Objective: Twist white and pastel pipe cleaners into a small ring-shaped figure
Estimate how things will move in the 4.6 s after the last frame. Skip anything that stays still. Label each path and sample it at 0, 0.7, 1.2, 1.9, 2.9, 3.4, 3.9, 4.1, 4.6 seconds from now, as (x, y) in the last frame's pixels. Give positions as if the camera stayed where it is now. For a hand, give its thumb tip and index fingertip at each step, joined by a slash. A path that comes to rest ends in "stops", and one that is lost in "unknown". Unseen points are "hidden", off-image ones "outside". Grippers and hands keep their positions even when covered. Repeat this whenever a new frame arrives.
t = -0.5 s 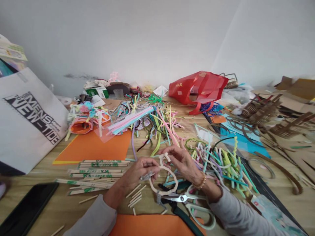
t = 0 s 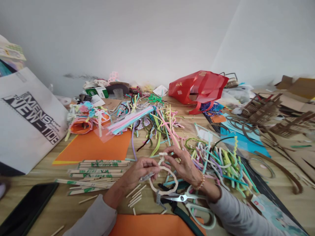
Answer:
white pipe cleaner ring figure with grey ends: (163, 176) (162, 176) (163, 176) (160, 171) (157, 165) (157, 165) (157, 164) (157, 165) (157, 170)
left hand: (161, 170)/(159, 174) (161, 170)/(158, 174) (161, 169)/(163, 164) (160, 162)/(158, 163) unknown
right hand: (165, 158)/(163, 156) (163, 163)/(161, 162) (162, 163)/(160, 164) (162, 160)/(160, 162) (164, 157)/(164, 161) (164, 155)/(164, 159) (163, 157)/(164, 162) (163, 159)/(163, 159) (162, 167)/(156, 163)

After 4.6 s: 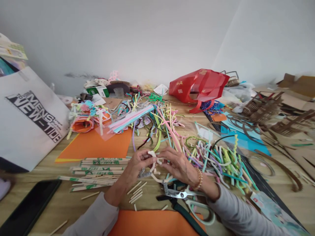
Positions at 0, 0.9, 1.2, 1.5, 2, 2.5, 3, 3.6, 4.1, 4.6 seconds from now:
white pipe cleaner ring figure with grey ends: (157, 167) (164, 172) (161, 168) (160, 168) (160, 168) (164, 170) (165, 168) (165, 170) stops
left hand: (159, 160)/(157, 160) (158, 165)/(161, 165) (158, 161)/(157, 160) (158, 159)/(157, 161) (156, 160)/(159, 163) (158, 162)/(163, 163) (162, 159)/(161, 167) (161, 161)/(162, 164) (163, 162)/(159, 167) (162, 162)/(163, 165)
right hand: (162, 164)/(156, 160) (160, 160)/(164, 165) (163, 158)/(162, 158) (163, 160)/(158, 158) (162, 161)/(157, 159) (160, 160)/(161, 164) (162, 156)/(161, 160) (161, 158)/(157, 157) (163, 160)/(157, 161) (163, 158)/(160, 159)

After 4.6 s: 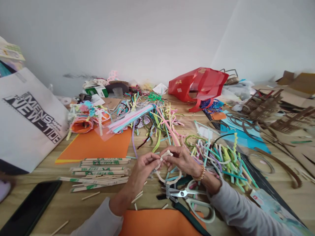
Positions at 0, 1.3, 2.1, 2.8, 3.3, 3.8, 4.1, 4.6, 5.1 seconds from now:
white pipe cleaner ring figure with grey ends: (166, 169) (163, 167) (164, 167) (163, 168) (164, 169) (165, 169) (166, 170) (161, 160) (160, 168)
left hand: (162, 161)/(162, 164) (162, 160)/(160, 161) (161, 161)/(162, 163) (163, 158)/(159, 161) (161, 161)/(162, 162) (161, 160)/(162, 162) (162, 162)/(163, 163) (155, 153)/(152, 150) (146, 146)/(162, 155)
right hand: (163, 157)/(160, 158) (162, 163)/(161, 160) (162, 163)/(161, 164) (163, 159)/(165, 163) (161, 158)/(162, 165) (161, 159)/(161, 165) (163, 159)/(162, 166) (166, 149)/(166, 157) (163, 155)/(166, 165)

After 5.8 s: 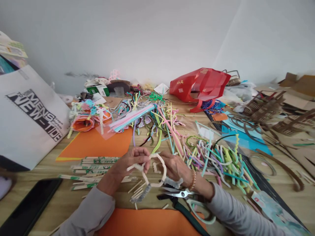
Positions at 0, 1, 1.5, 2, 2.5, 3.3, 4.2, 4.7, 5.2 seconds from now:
white pipe cleaner ring figure with grey ends: (153, 171) (158, 171) (158, 172) (158, 171) (158, 172) (160, 172) (161, 172) (156, 163) (158, 162)
left hand: (151, 160)/(148, 160) (156, 163)/(156, 164) (161, 167)/(158, 164) (162, 166)/(160, 165) (163, 167)/(162, 166) (164, 167)/(161, 167) (164, 165)/(162, 168) (155, 154)/(153, 158) (155, 154)/(153, 157)
right hand: (160, 166)/(155, 165) (166, 154)/(164, 154) (165, 158)/(158, 156) (164, 159)/(162, 158) (162, 162)/(157, 158) (161, 160)/(160, 165) (160, 160)/(159, 164) (163, 156)/(163, 159) (164, 152)/(165, 158)

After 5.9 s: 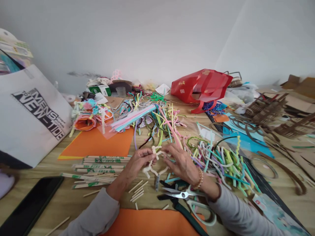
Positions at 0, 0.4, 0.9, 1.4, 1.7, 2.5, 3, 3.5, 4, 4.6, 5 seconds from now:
white pipe cleaner ring figure with grey ends: (157, 163) (157, 165) (159, 163) (164, 166) (159, 163) (159, 165) (159, 166) (162, 169) (161, 169) stops
left hand: (158, 156)/(156, 161) (161, 159)/(158, 165) (160, 158)/(160, 165) (161, 160)/(163, 162) (160, 158)/(159, 160) (161, 159)/(160, 160) (159, 159)/(160, 160) (163, 160)/(164, 162) (162, 161)/(162, 159) (164, 162)/(164, 161) (164, 162)/(163, 168)
right hand: (165, 160)/(161, 153) (163, 162)/(159, 160) (163, 157)/(164, 160) (162, 158)/(164, 161) (163, 157)/(162, 157) (167, 161)/(160, 155) (165, 160)/(161, 161) (164, 160)/(161, 163) (162, 161)/(161, 161) (163, 158)/(162, 158) (163, 158)/(164, 161)

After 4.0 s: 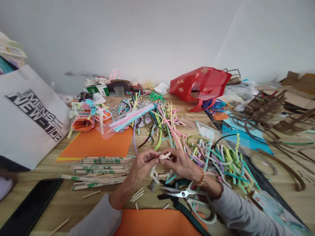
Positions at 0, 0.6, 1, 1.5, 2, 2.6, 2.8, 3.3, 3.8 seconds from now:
white pipe cleaner ring figure with grey ends: (160, 168) (160, 167) (161, 166) (166, 165) (167, 165) (159, 170) (158, 173) (164, 162) (163, 162)
left hand: (162, 160)/(161, 159) (163, 162)/(163, 161) (164, 162)/(163, 167) (161, 163)/(163, 165) (160, 168)/(166, 165) (162, 160)/(160, 165) (163, 160)/(161, 163) (161, 162)/(163, 162) (160, 161)/(161, 162)
right hand: (161, 161)/(161, 161) (162, 158)/(161, 158) (162, 158)/(163, 160) (164, 158)/(165, 160) (163, 158)/(166, 161) (163, 157)/(163, 160) (164, 161)/(161, 161) (162, 154)/(165, 158) (162, 156)/(164, 159)

